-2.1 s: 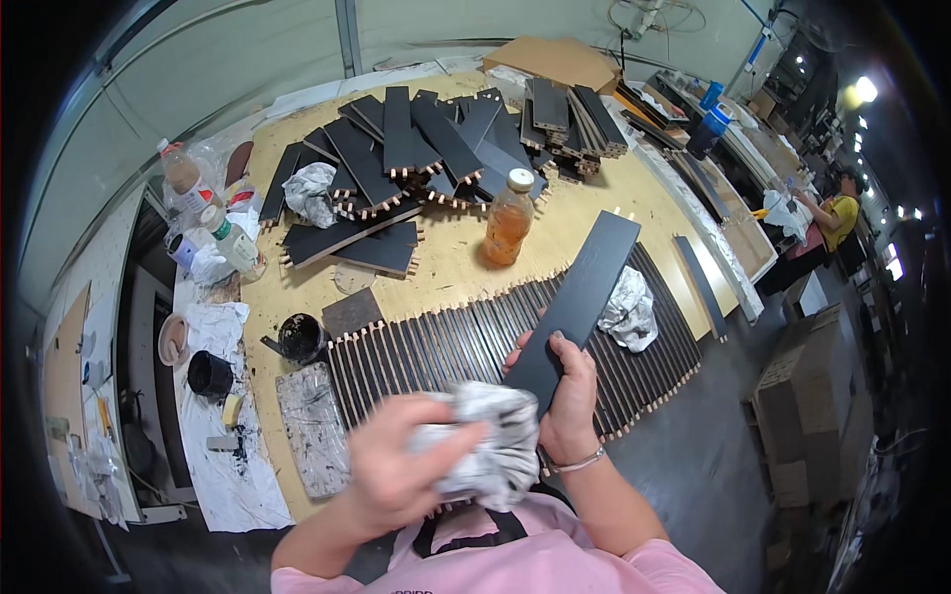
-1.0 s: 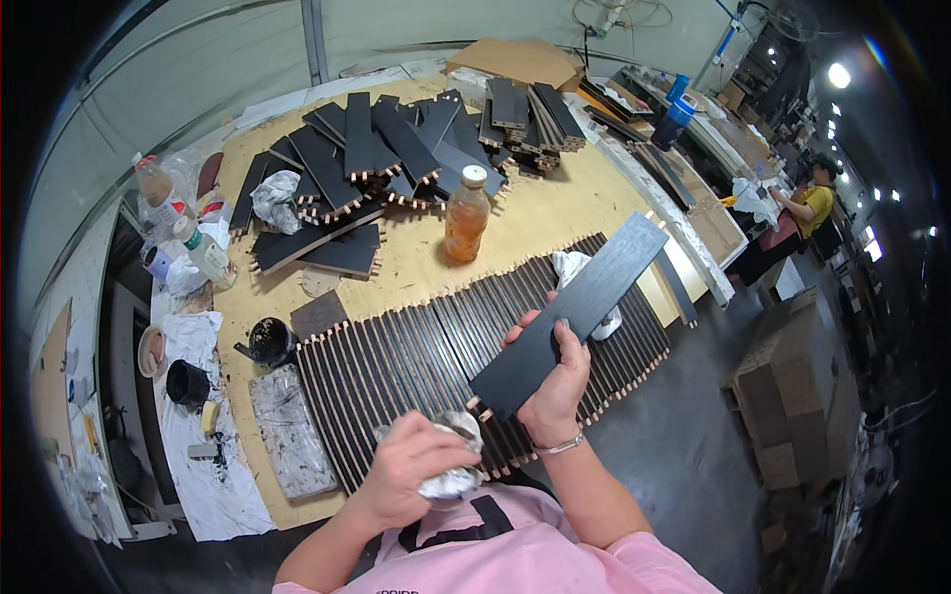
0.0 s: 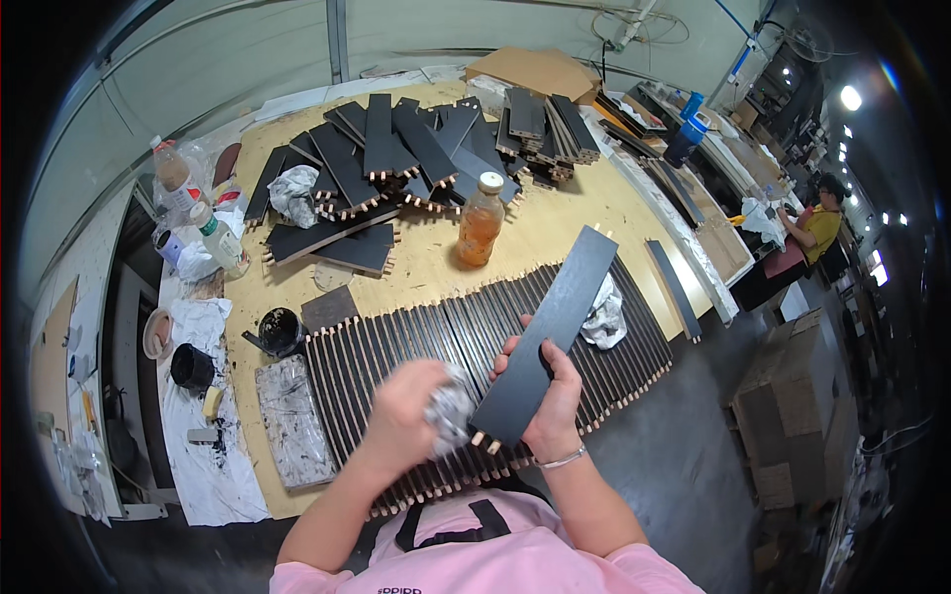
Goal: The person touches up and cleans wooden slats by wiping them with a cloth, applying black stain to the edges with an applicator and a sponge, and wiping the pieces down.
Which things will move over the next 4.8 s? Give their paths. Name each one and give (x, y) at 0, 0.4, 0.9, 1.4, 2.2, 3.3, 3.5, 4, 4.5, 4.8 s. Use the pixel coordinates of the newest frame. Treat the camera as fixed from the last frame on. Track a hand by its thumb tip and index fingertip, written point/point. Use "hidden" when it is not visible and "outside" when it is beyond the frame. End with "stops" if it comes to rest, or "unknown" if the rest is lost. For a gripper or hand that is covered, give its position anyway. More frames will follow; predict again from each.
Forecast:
black-stained rag: (449, 408) (418, 400) (410, 366) (302, 246) (263, 269) stops
black wooden slat: (545, 339) (528, 335) (466, 390) (467, 402) (517, 388) (492, 367) (483, 370) (502, 372) (507, 388) (497, 388)
left hand: (454, 400)/(448, 380) (423, 388)/(414, 355) (451, 391)/(466, 365) (289, 230)/(292, 203) (409, 363)/(408, 349) (484, 416)/(481, 422) (477, 405)/(475, 420) (355, 408)/(357, 406) (227, 413)/(226, 410) (224, 404)/(224, 402)
right hand: (545, 345)/(524, 324) (537, 343)/(504, 329) (498, 388)/(453, 420) (492, 402)/(451, 433) (596, 361)/(529, 388) (510, 385)/(494, 367) (504, 389)/(488, 373) (518, 391)/(505, 370) (522, 405)/(513, 385) (512, 404)/(506, 385)

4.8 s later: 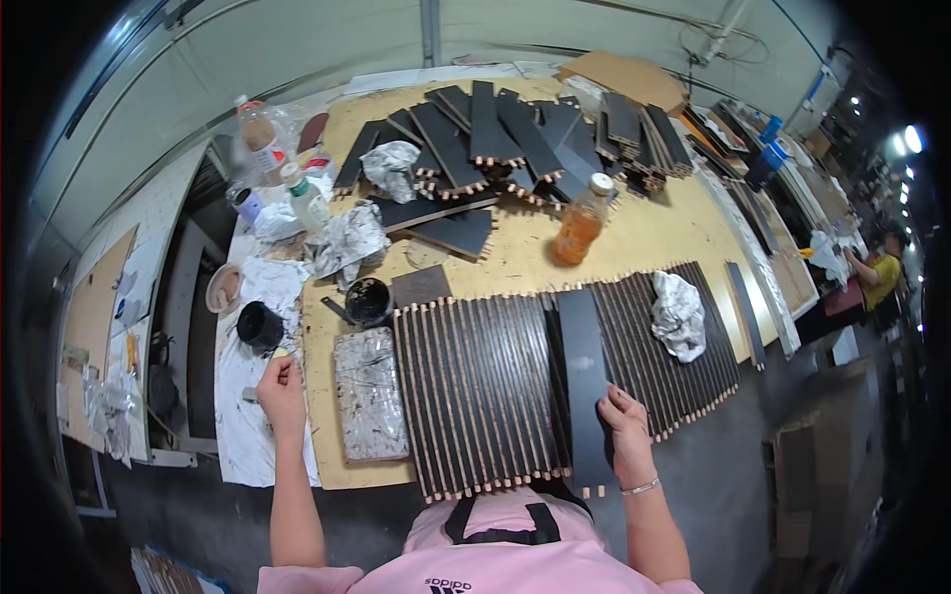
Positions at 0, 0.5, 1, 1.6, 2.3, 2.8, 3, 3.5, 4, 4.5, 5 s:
white cloth: (678, 316) (678, 316) (678, 316) (711, 395) (681, 288) (697, 375) (671, 278) (726, 333) (734, 379) (700, 358) (654, 362)
black wooden slat: (585, 386) (596, 394) (684, 399) (735, 354) (713, 359) (709, 346) (718, 367) (744, 322) (733, 331) (712, 373) (727, 379)
left hand: (294, 367)/(294, 365) (524, 424)/(526, 421) (648, 340)/(653, 314) (734, 398)/(745, 382) (717, 298)/(722, 275) (725, 393)/(727, 374) (702, 291)/(698, 274) (744, 349)/(758, 329) (739, 397)/(757, 372) (727, 371)/(718, 350) (667, 336)/(672, 332)
right hand: (598, 404)/(593, 384) (608, 419)/(603, 399) (693, 421)/(684, 400) (742, 371)/(737, 359) (725, 373)/(704, 356) (729, 352)/(707, 343) (735, 360)/(709, 352) (759, 331)/(743, 313) (754, 352)/(732, 338) (736, 396)/(713, 378) (752, 391)/(718, 384)

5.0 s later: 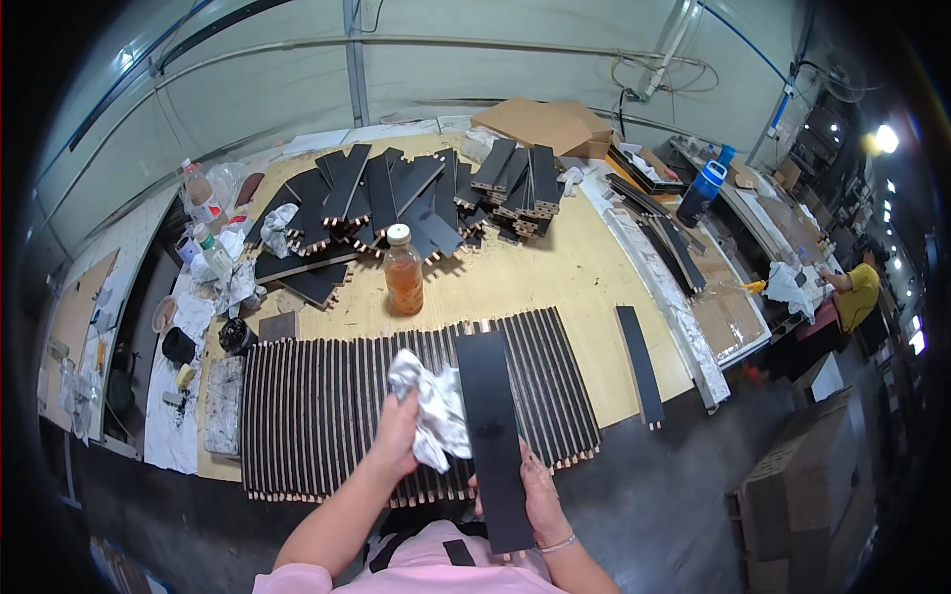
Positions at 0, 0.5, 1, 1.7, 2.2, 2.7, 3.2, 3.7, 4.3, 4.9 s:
white cloth: (434, 411) (464, 425) (466, 363) (427, 337) (522, 493) (458, 321) (473, 337) (493, 341) (493, 341) (484, 353)
black wooden slat: (495, 440) (490, 437) (487, 434) (542, 433) (595, 382) (513, 454) (531, 450) (528, 457) (536, 459) (609, 410)
left hand: (418, 383)/(434, 380) (478, 423)/(470, 403) (461, 375)/(458, 357) (420, 324)/(420, 304) (489, 504)/(512, 490) (435, 324)/(445, 309) (458, 346)/(462, 314) (487, 369)/(490, 369) (487, 381)/(484, 384) (486, 392)/(486, 352)
right hand: (525, 459)/(494, 444) (502, 469)/(507, 443) (496, 501)/(523, 446) (559, 441)/(532, 437) (619, 384)/(575, 389) (538, 464)/(508, 475) (557, 456)/(519, 471) (549, 464)/(522, 479) (554, 475)/(529, 474) (606, 415)/(619, 393)

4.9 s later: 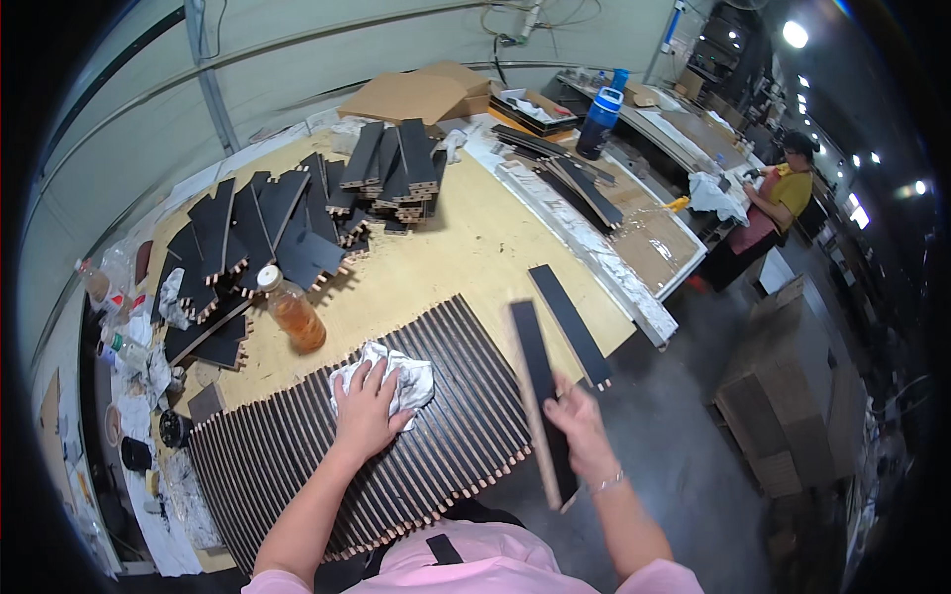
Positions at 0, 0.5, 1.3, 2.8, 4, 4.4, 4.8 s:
white cloth: (389, 380) (402, 371) (413, 377) (598, 423) (479, 324) (575, 355) (561, 407)
black wooden slat: (542, 401) (567, 315) (571, 305) stops
black wooden slat: hidden hidden (512, 360) (541, 326) (526, 404) (519, 373) (536, 330)
left hand: (409, 414)/(395, 373) (410, 406)/(399, 373) (404, 402)/(392, 392) (568, 436)/(581, 419) (468, 341)/(466, 331) (556, 366)/(557, 342) (554, 414)/(555, 397)
right hand: (541, 408)/(551, 375) (562, 332)/(583, 304) (533, 355)/(532, 366) (573, 308)/(549, 331) (550, 378)/(522, 391) (543, 367)/(524, 348) (561, 321)/(547, 319)

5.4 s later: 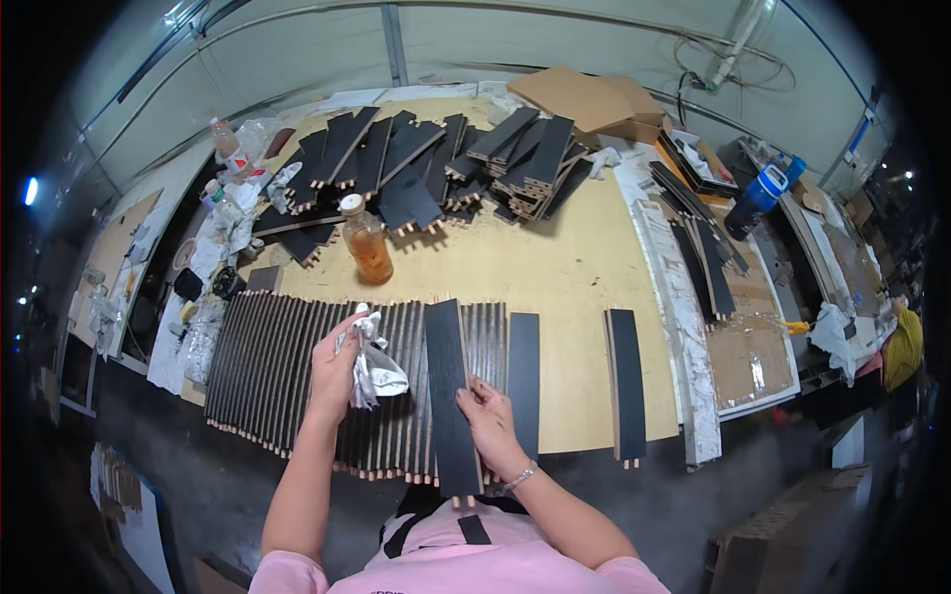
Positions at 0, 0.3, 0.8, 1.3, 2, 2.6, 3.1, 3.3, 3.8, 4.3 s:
white cloth: (373, 361) (335, 355) (352, 341) (291, 357) (290, 347) (306, 356) (294, 350) (277, 352) (288, 347) (360, 350)
black wooden slat: (452, 396) (436, 395) (440, 397) (440, 397) (440, 397) (440, 397) (440, 397) (440, 397) (434, 388) (441, 391)
bottle of amber liquid: (366, 242) (366, 242) (366, 242) (366, 242) (334, 309) (367, 302) (354, 294) (350, 239) (359, 237) (359, 237)
left hand: (357, 331)/(369, 321) (307, 329)/(326, 311) (331, 351)/(311, 285) (278, 375)/(283, 358) (280, 329)/(288, 310) (294, 338)/(305, 321) (275, 337)/(286, 321) (252, 344)/(263, 327) (265, 340)/(281, 323) (407, 397)/(424, 385)
right hand: (456, 396)/(449, 389) (407, 393)/(417, 357) (378, 333)/(373, 320) (363, 263)/(388, 227) (345, 323)/(327, 279) (375, 311)/(349, 278) (358, 303)/(339, 269) (323, 262)/(338, 216) (394, 342)/(421, 301) (423, 446)/(454, 421)

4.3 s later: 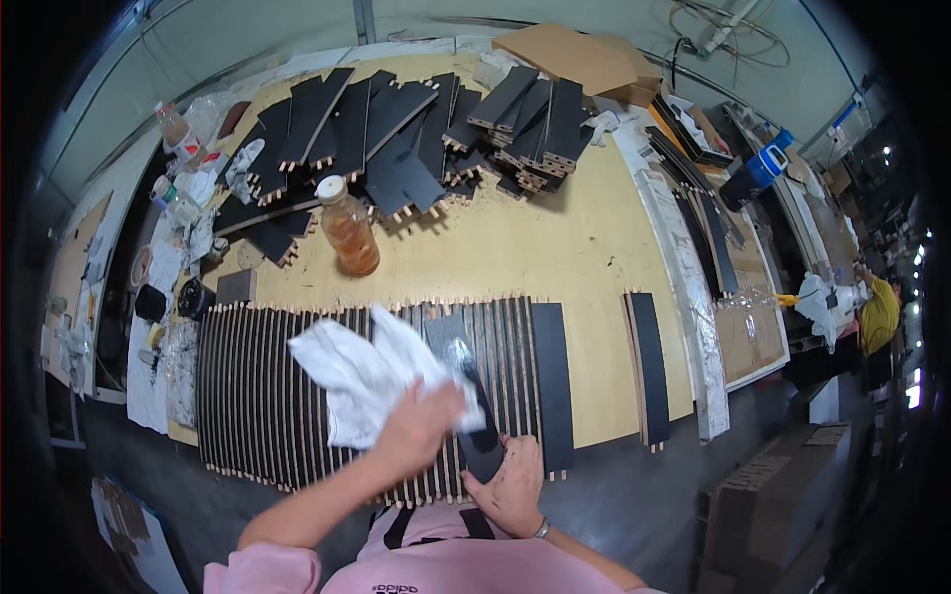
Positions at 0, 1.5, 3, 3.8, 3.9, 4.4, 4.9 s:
white cloth: (379, 377) (497, 486) (414, 417) (462, 407) (492, 404) (607, 419) (643, 439)
black wooden slat: (467, 398) (525, 361) (491, 445) (542, 472) (562, 468) (629, 463) (646, 459)
left hand: (443, 424)/(462, 408) (516, 515)/(545, 514) (433, 388)/(413, 365) (500, 422)/(499, 407) (535, 420)/(532, 402) (652, 429)/(661, 400) (668, 441)/(678, 413)
right hand: (470, 473)/(501, 442) (562, 395)/(518, 401) (527, 484)/(499, 489) (573, 542)/(566, 493) (589, 540)/(584, 493) (632, 534)/(651, 495) (664, 529)/(691, 501)

